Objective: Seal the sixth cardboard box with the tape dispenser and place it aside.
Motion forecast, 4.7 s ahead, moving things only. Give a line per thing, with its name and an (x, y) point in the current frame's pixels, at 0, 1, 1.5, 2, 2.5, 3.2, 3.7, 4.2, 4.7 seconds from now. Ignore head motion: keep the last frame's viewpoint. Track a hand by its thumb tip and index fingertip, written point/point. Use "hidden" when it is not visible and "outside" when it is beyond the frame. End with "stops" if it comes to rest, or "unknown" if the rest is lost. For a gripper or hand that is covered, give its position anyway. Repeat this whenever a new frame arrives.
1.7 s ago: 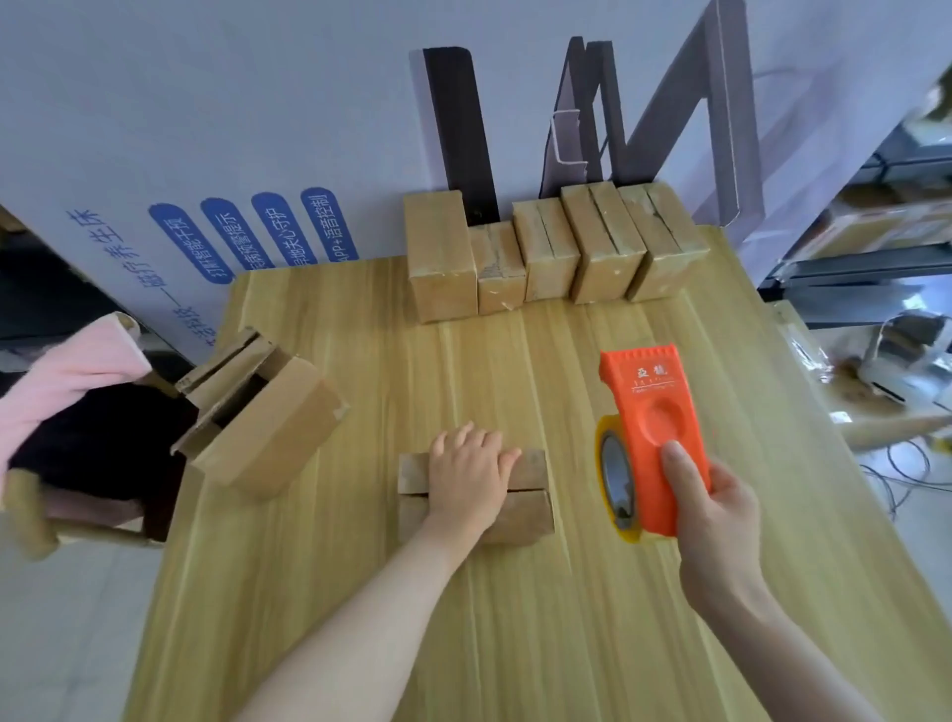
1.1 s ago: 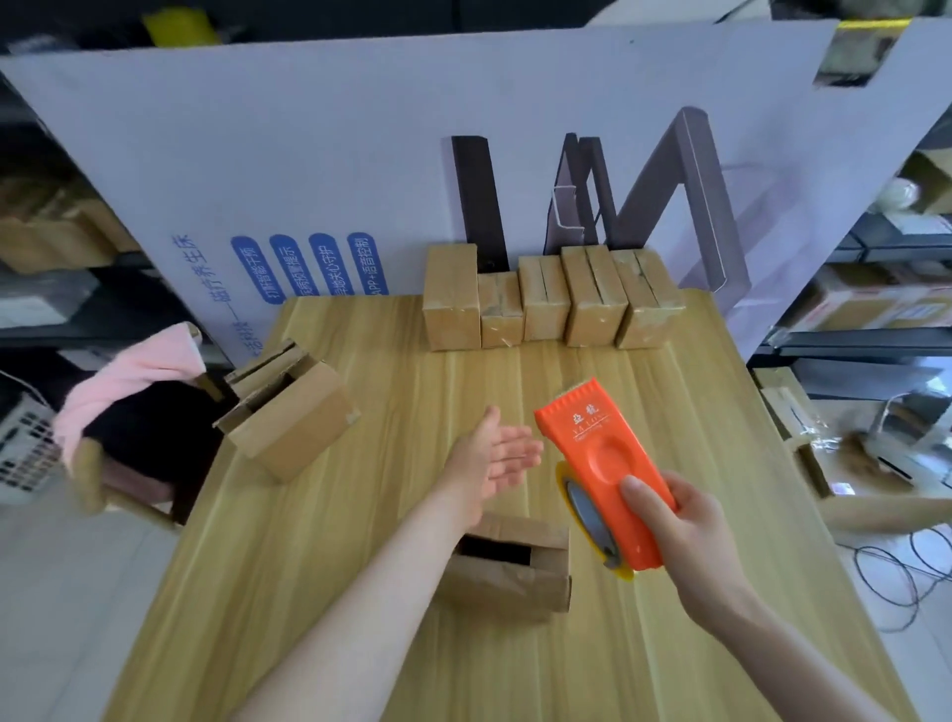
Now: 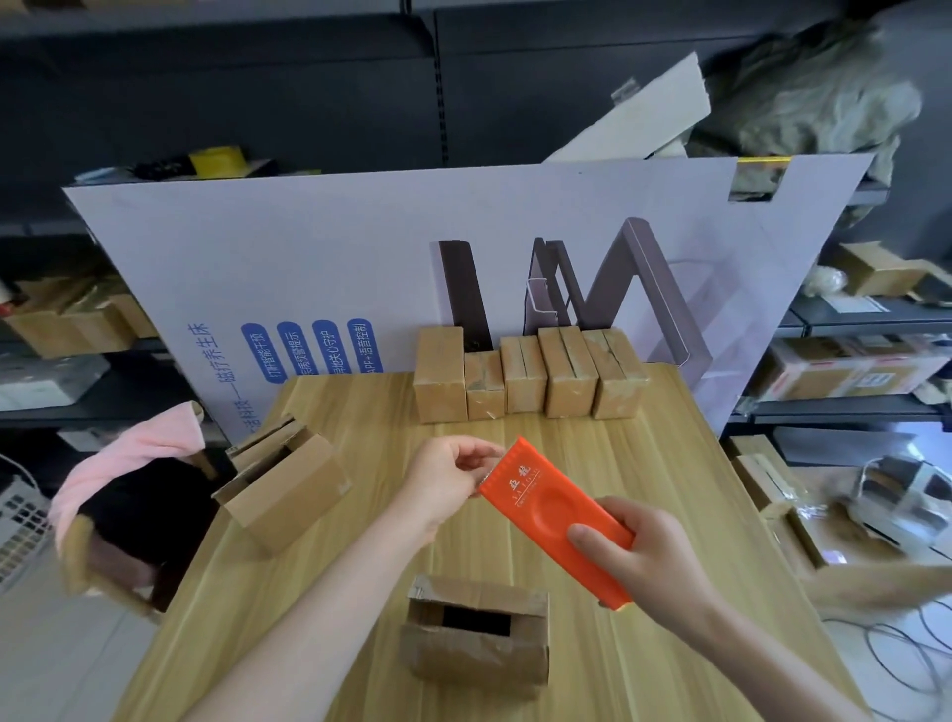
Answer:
orange tape dispenser: (558, 521) (554, 539) (523, 544) (481, 560) (491, 548) (563, 609) (555, 604) (553, 631) (551, 631)
left hand: (492, 468)/(504, 450) (494, 485)/(494, 484) (461, 497)/(460, 494) (419, 535)/(432, 520) (428, 514)/(441, 503) (389, 563)/(389, 559) (396, 574)/(390, 576) (396, 593)/(393, 592) (402, 603)/(396, 604)
right hand: (570, 535)/(576, 541) (567, 548)/(581, 561) (517, 534)/(539, 555) (466, 549)/(503, 563) (474, 536)/(510, 551) (550, 608)/(576, 606) (531, 599)/(572, 597) (531, 625)/(569, 620) (533, 628)/(568, 624)

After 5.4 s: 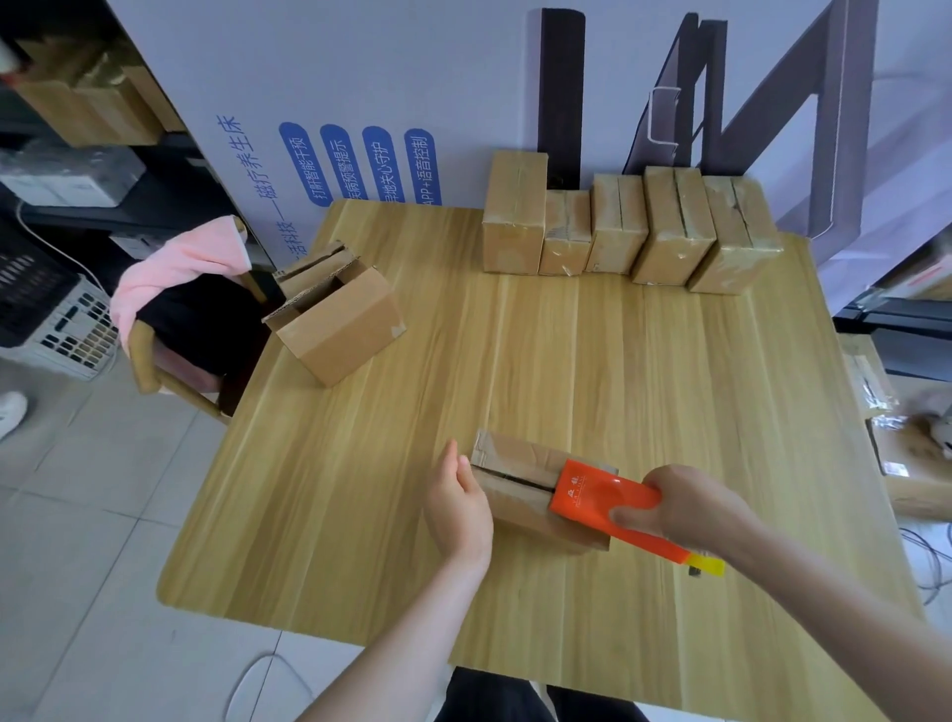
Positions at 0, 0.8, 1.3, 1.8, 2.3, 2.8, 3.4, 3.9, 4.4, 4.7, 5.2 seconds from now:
orange tape dispenser: (625, 512) (624, 509) (628, 509) (736, 552) (674, 528) (694, 485) (685, 445) (669, 438) (730, 498) (729, 546) (674, 537)
cardboard box with old tape marks: (541, 491) (542, 486) (542, 486) (544, 486) (541, 486) (526, 475) (525, 512) stops
left hand: (457, 458)/(449, 440) (500, 441)/(468, 413) (560, 442)/(546, 456) (560, 442)/(545, 455) (587, 473)/(554, 456) (539, 456)/(506, 442) (617, 367)/(638, 379) (590, 365)/(602, 361) (548, 364)/(549, 357) (551, 401)/(545, 400) (539, 418)/(533, 419)
right hand: (609, 507)/(645, 508) (611, 505)/(643, 505) (619, 508)/(646, 511) (727, 554)/(749, 561) (662, 515)/(696, 525) (695, 488)/(713, 503) (682, 464)/(695, 468) (672, 458)/(690, 458) (732, 514)/(755, 520) (726, 546)/(751, 560) (669, 529)/(697, 547)

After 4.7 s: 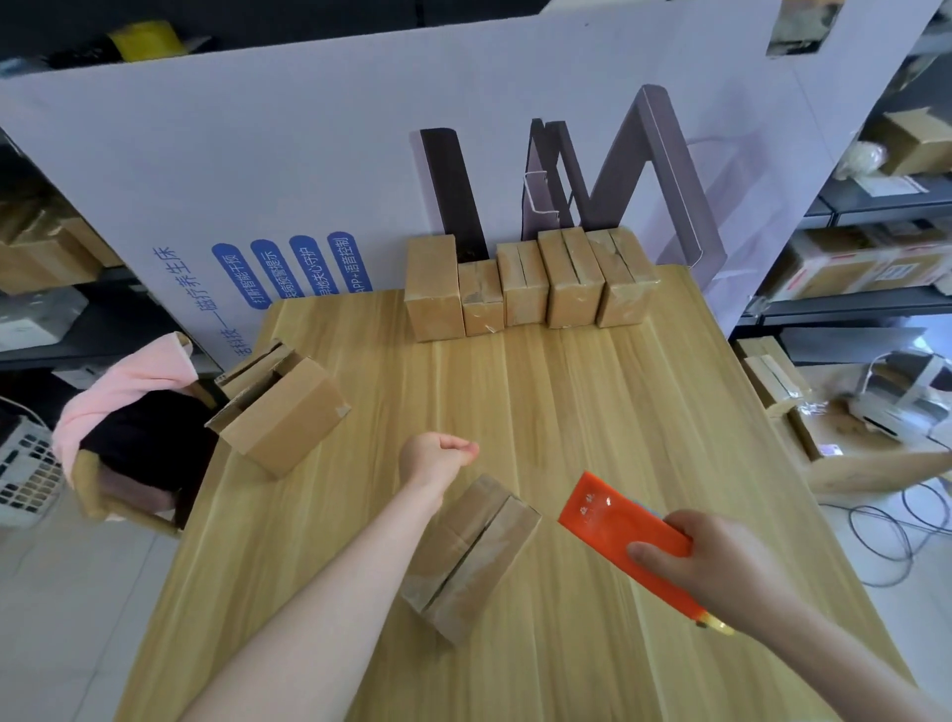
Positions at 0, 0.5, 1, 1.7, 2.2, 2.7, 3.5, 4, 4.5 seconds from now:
orange tape dispenser: (637, 545) (603, 551) (574, 508) (580, 485) (550, 464) (553, 460) (560, 464) (633, 451) (585, 445)
cardboard box with old tape marks: (470, 558) (470, 558) (490, 562) (502, 565) (543, 523) (547, 520) (547, 523) (546, 530) (494, 559)
left hand: (477, 448)/(473, 448) (475, 467)/(472, 469) (460, 500)/(454, 491) (466, 509)/(458, 501) (491, 496)/(457, 472) (485, 465)/(485, 489) (488, 482)/(503, 488) (539, 502)/(548, 480) (494, 381)/(522, 400)
right hand: (632, 545)/(658, 553) (596, 543)/(625, 556) (567, 505)/(588, 506) (575, 481)/(592, 476) (550, 460)/(566, 489) (552, 458)/(569, 487) (561, 463)/(569, 488) (641, 448)/(636, 470) (591, 454)/(595, 453)

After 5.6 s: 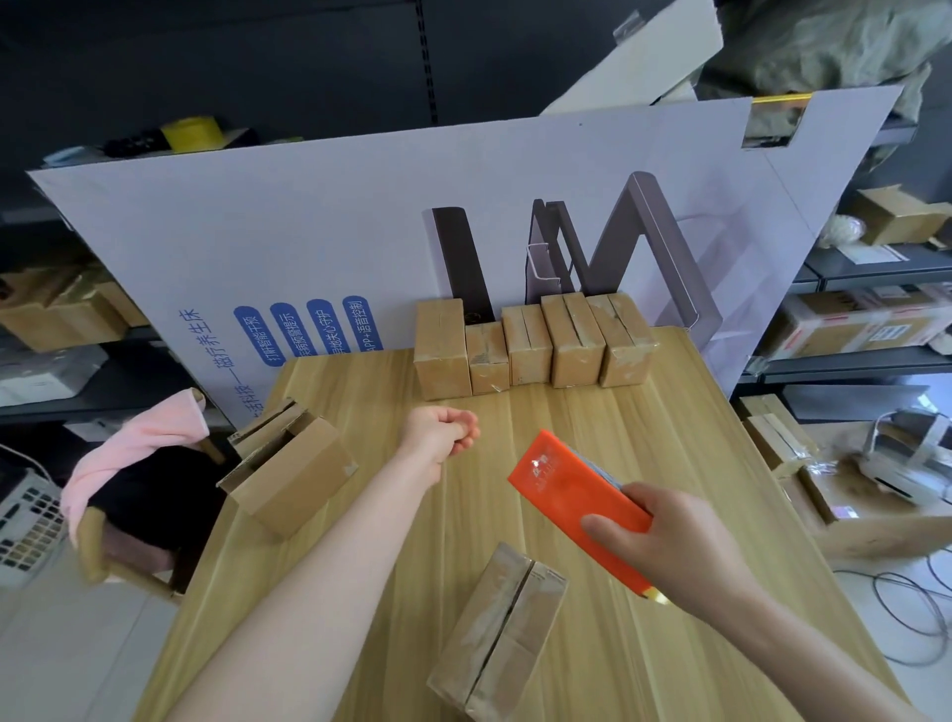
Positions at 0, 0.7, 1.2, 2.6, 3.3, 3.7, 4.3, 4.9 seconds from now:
orange tape dispenser: (585, 511) (650, 622) (598, 590) (554, 539) (569, 537) (583, 531) (604, 527) (608, 509)
cardboard box with old tape marks: (498, 633) (498, 633) (504, 632) (551, 601) (564, 603) (575, 601) (571, 606) (494, 574)
left hand: (469, 423)/(472, 424) (495, 523)/(492, 532) (462, 550)/(447, 541) (503, 533)/(483, 513) (494, 535)/(496, 540) (545, 571)/(520, 524) (533, 558)/(518, 548) (444, 583)/(412, 593)
right hand: (588, 518)/(612, 525) (636, 611)/(671, 621) (593, 591)/(622, 598) (548, 555)/(587, 569) (567, 551)/(599, 566) (581, 542)/(603, 560) (602, 535)/(607, 547) (610, 510)/(611, 528)

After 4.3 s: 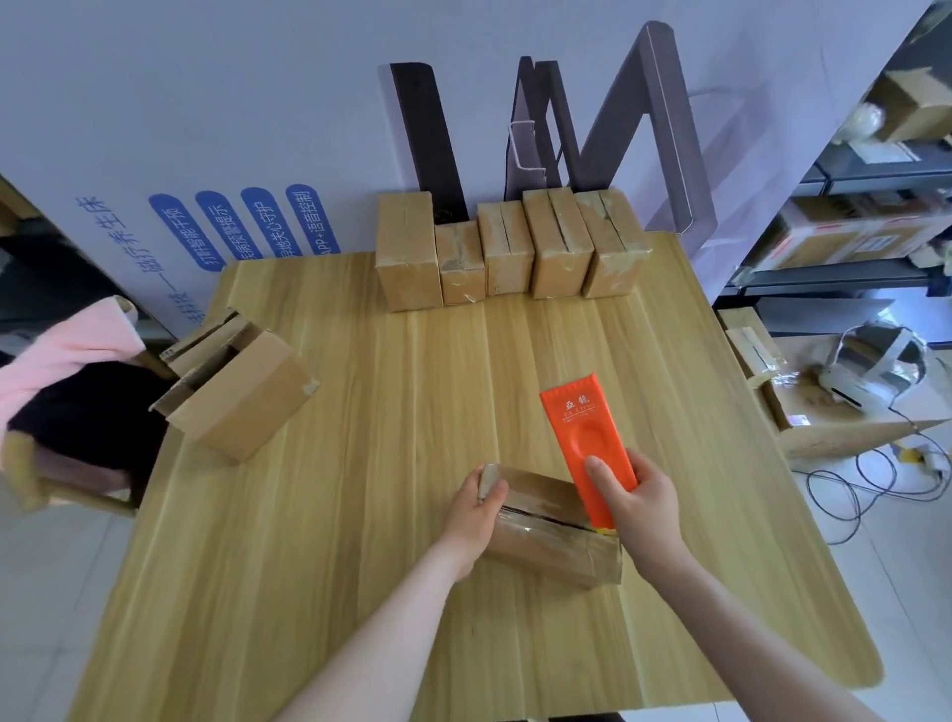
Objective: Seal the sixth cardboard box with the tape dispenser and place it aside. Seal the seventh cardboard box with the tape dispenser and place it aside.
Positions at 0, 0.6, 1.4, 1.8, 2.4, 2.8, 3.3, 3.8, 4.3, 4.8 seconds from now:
orange tape dispenser: (591, 451) (597, 433) (443, 336) (387, 281) (407, 296) (397, 299) (366, 352) (478, 425) (624, 462) (639, 462)
cardboard box with old tape marks: (549, 525) (467, 492) (299, 277) (285, 234) (354, 250) stops
plain brown cardboard box: (240, 393) (240, 393) (240, 393) (240, 393) (240, 393) (240, 393) (250, 400) (334, 463) (455, 522) (522, 536)
left hand: (510, 478)/(493, 467) (416, 505)/(383, 514) (236, 300)/(234, 310) (246, 246)/(251, 260) (333, 255)/(329, 268) (245, 292)/(234, 274) (270, 408)/(228, 352) (360, 486)/(329, 415) (486, 548)/(462, 470) (564, 583)/(535, 510)
right hand: (589, 460)/(592, 471) (600, 434)/(599, 452) (442, 343)/(445, 353) (383, 286)/(387, 296) (401, 299)/(406, 301) (395, 301)/(393, 314) (366, 357)/(365, 372) (478, 429)/(476, 449) (629, 468)/(631, 480) (644, 469)/(650, 478)

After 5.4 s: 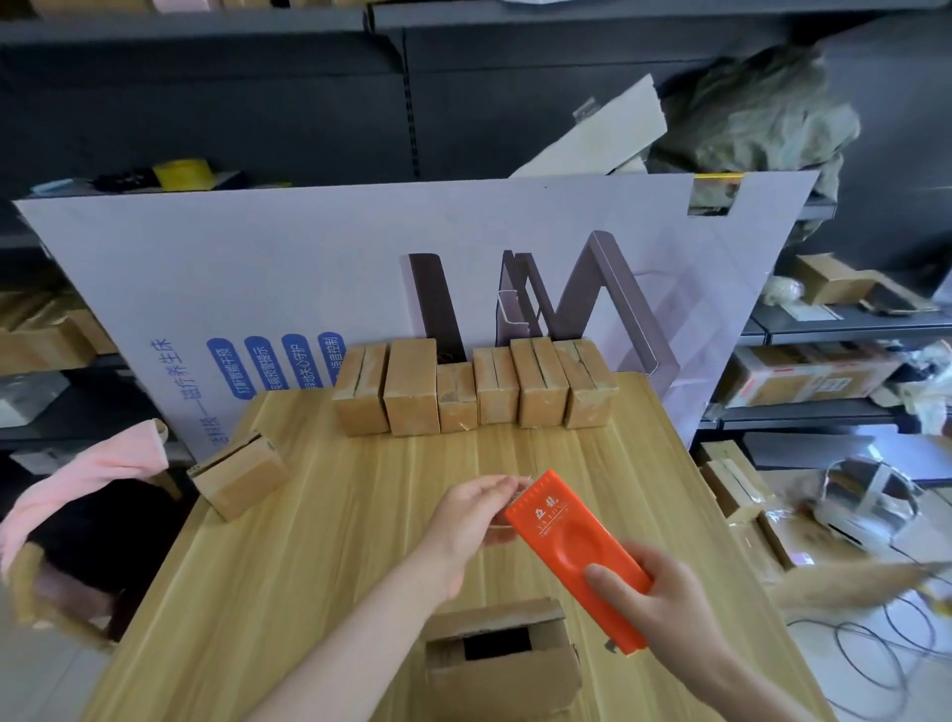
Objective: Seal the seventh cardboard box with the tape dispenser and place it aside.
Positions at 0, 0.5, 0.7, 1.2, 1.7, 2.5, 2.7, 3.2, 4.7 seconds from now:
orange tape dispenser: (579, 560) (596, 550) (579, 548) (535, 572) (579, 601) (548, 629) (544, 631) (537, 638) (580, 625)
left hand: (513, 475)/(537, 490) (530, 494)/(526, 492) (507, 499)/(508, 495) (422, 545)/(445, 527) (391, 604)/(393, 607) (390, 656)/(388, 663) (397, 668)/(394, 670) (417, 670)/(420, 669) (475, 594)/(475, 627)
right hand: (586, 574)/(589, 573) (602, 568)/(615, 568) (581, 558)/(597, 563) (526, 573)/(555, 582) (568, 603)/(587, 602) (529, 632)/(556, 618) (518, 636)/(551, 619) (511, 640)/(546, 622) (572, 630)/(589, 624)

